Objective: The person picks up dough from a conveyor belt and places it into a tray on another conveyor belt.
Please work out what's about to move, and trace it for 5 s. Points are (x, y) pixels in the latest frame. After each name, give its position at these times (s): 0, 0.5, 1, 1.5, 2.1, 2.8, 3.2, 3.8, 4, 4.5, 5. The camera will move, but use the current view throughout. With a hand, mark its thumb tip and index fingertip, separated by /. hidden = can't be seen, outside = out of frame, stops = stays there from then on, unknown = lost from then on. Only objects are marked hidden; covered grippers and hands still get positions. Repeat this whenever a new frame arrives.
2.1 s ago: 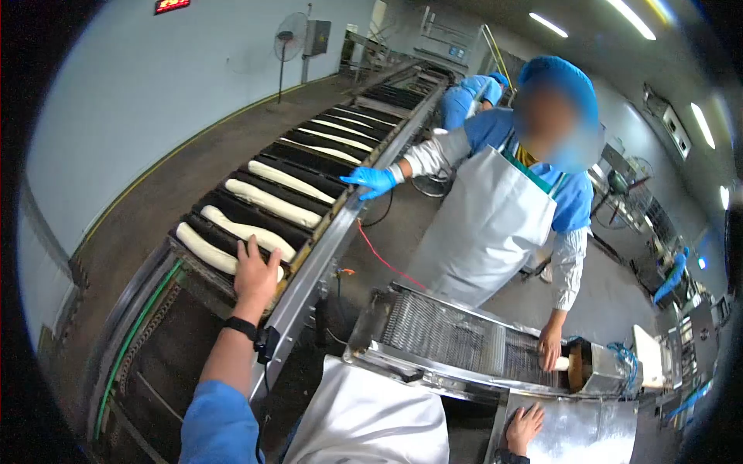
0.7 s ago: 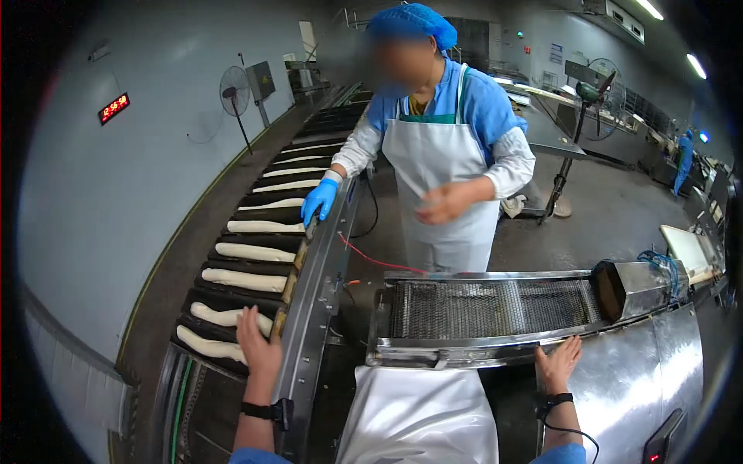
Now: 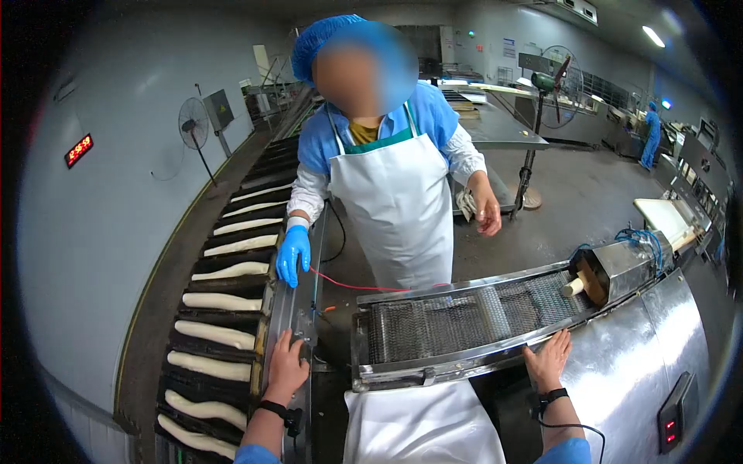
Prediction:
long white dough log: (574, 287) (574, 287) (574, 287) (574, 287) (549, 295) (489, 342) (286, 275) (217, 326) (218, 338) (210, 348) (210, 332)
left hand: (303, 363)/(302, 343) (305, 352)/(300, 334) (304, 355)/(300, 335) (313, 357)/(303, 338) (487, 321)/(475, 303) (446, 345)/(448, 352) (263, 267)/(277, 255) (244, 296)/(241, 308) (246, 312)/(244, 313) (259, 334)/(255, 340) (257, 309)/(256, 333)

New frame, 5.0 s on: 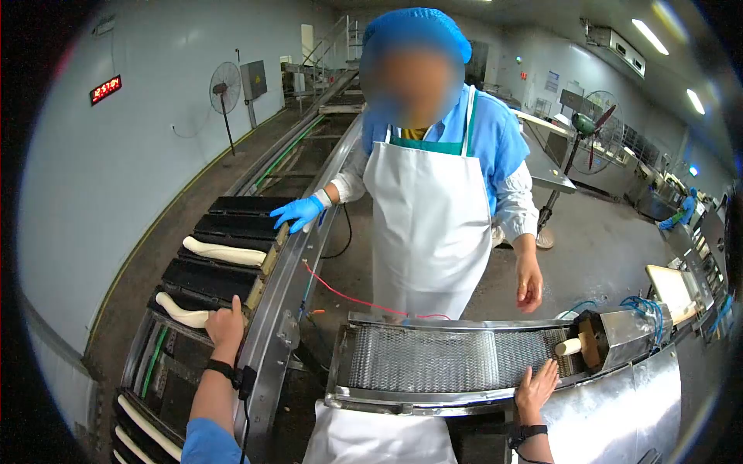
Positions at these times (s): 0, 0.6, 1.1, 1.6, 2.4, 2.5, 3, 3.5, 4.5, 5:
long white dough log: (569, 347) (549, 347) (535, 353) (513, 346) (207, 277) stops
left hand: (238, 299)/(232, 323) (243, 288)/(233, 312) (235, 287)/(235, 311) (226, 295)/(228, 320) (227, 294)/(228, 319) (229, 294)/(226, 314) (258, 308)/(247, 282) (259, 302)/(248, 281) (255, 313)/(247, 293) (249, 349)/(237, 338)
right hand: (529, 372)/(551, 362) (545, 360)/(550, 340) (500, 366)/(499, 353) (493, 349)/(501, 330) (439, 352)/(456, 313) (486, 380)/(508, 351) (542, 408)/(566, 398) (548, 383)/(568, 374) (581, 358)/(586, 347) (560, 356)/(563, 343)

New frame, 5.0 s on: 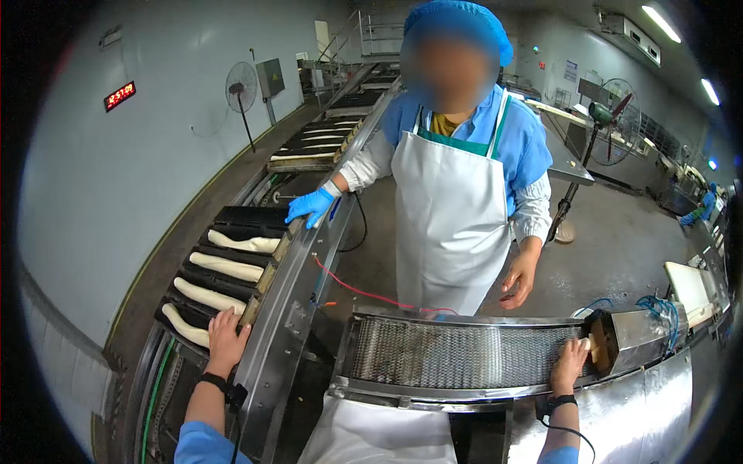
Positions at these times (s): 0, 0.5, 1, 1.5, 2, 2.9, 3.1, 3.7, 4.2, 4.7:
long white dough log: (583, 346) (560, 361) (481, 359) (95, 265) (130, 305) (130, 305) (130, 305) (130, 305) (130, 305) hidden
long white dough log: hidden hidden hidden hidden (546, 375) (546, 375) (546, 375) (531, 343) (507, 339) (535, 425)
left hand: (248, 330)/(239, 320) (235, 347)/(224, 328) (214, 316)/(203, 309) (216, 314)/(194, 303) (222, 321)/(205, 309) (263, 313)/(247, 295) (274, 320)/(264, 300) (277, 338)/(278, 325) (274, 332)/(273, 320) (271, 332)/(272, 318)
right hand: (566, 356)/(570, 342) (551, 366)/(557, 358) (522, 302)/(524, 290) (241, 224)/(269, 179) (478, 373)/(476, 359) (561, 429)/(559, 416) (558, 431)/(557, 417) (514, 366)/(517, 340) (467, 351)/(470, 344) outside/(570, 460)

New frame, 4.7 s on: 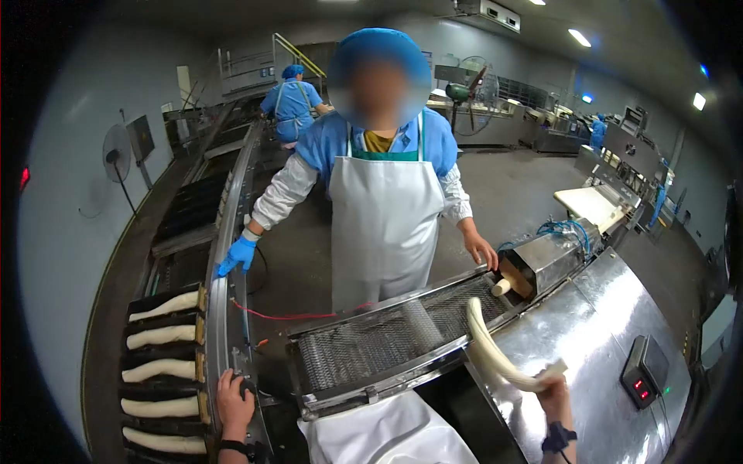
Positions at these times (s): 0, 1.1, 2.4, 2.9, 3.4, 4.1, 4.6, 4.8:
long white dough log: (497, 357) (530, 333) (536, 373) (528, 371) (351, 312) (161, 346) stops
left hand: (246, 393)/(240, 381) (249, 402)/(242, 391) (209, 368)/(190, 363) (205, 373)/(177, 388) (205, 381)/(177, 400) stops
right hand: (547, 380)/(548, 371) (523, 374)/(528, 349) (540, 378)/(525, 385) (533, 371)/(521, 378) (346, 357)/(318, 340) (417, 346)/(414, 317) (380, 345)/(371, 327) (363, 356)/(352, 342)

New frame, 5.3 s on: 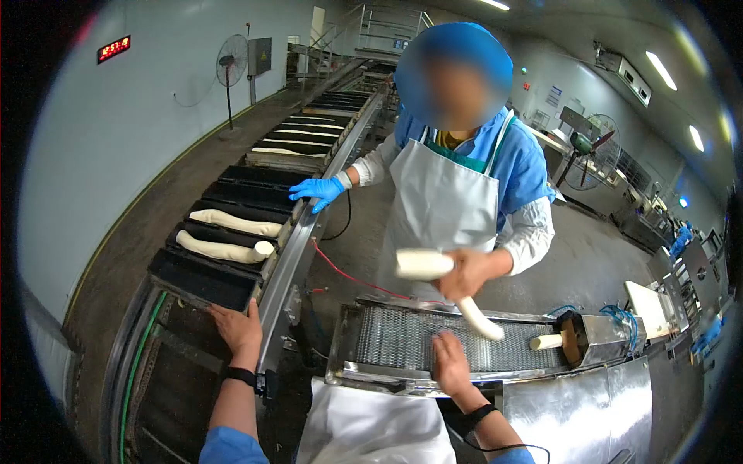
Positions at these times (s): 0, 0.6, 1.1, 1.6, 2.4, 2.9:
long white dough log: (547, 341) (536, 340) (526, 354) (291, 253) (188, 286) (188, 286)
right hand: (438, 360)/(435, 338) (508, 354)/(513, 336) (498, 357)/(504, 349) (429, 247)/(401, 184) (519, 360)/(536, 347) (523, 353)/(525, 346)

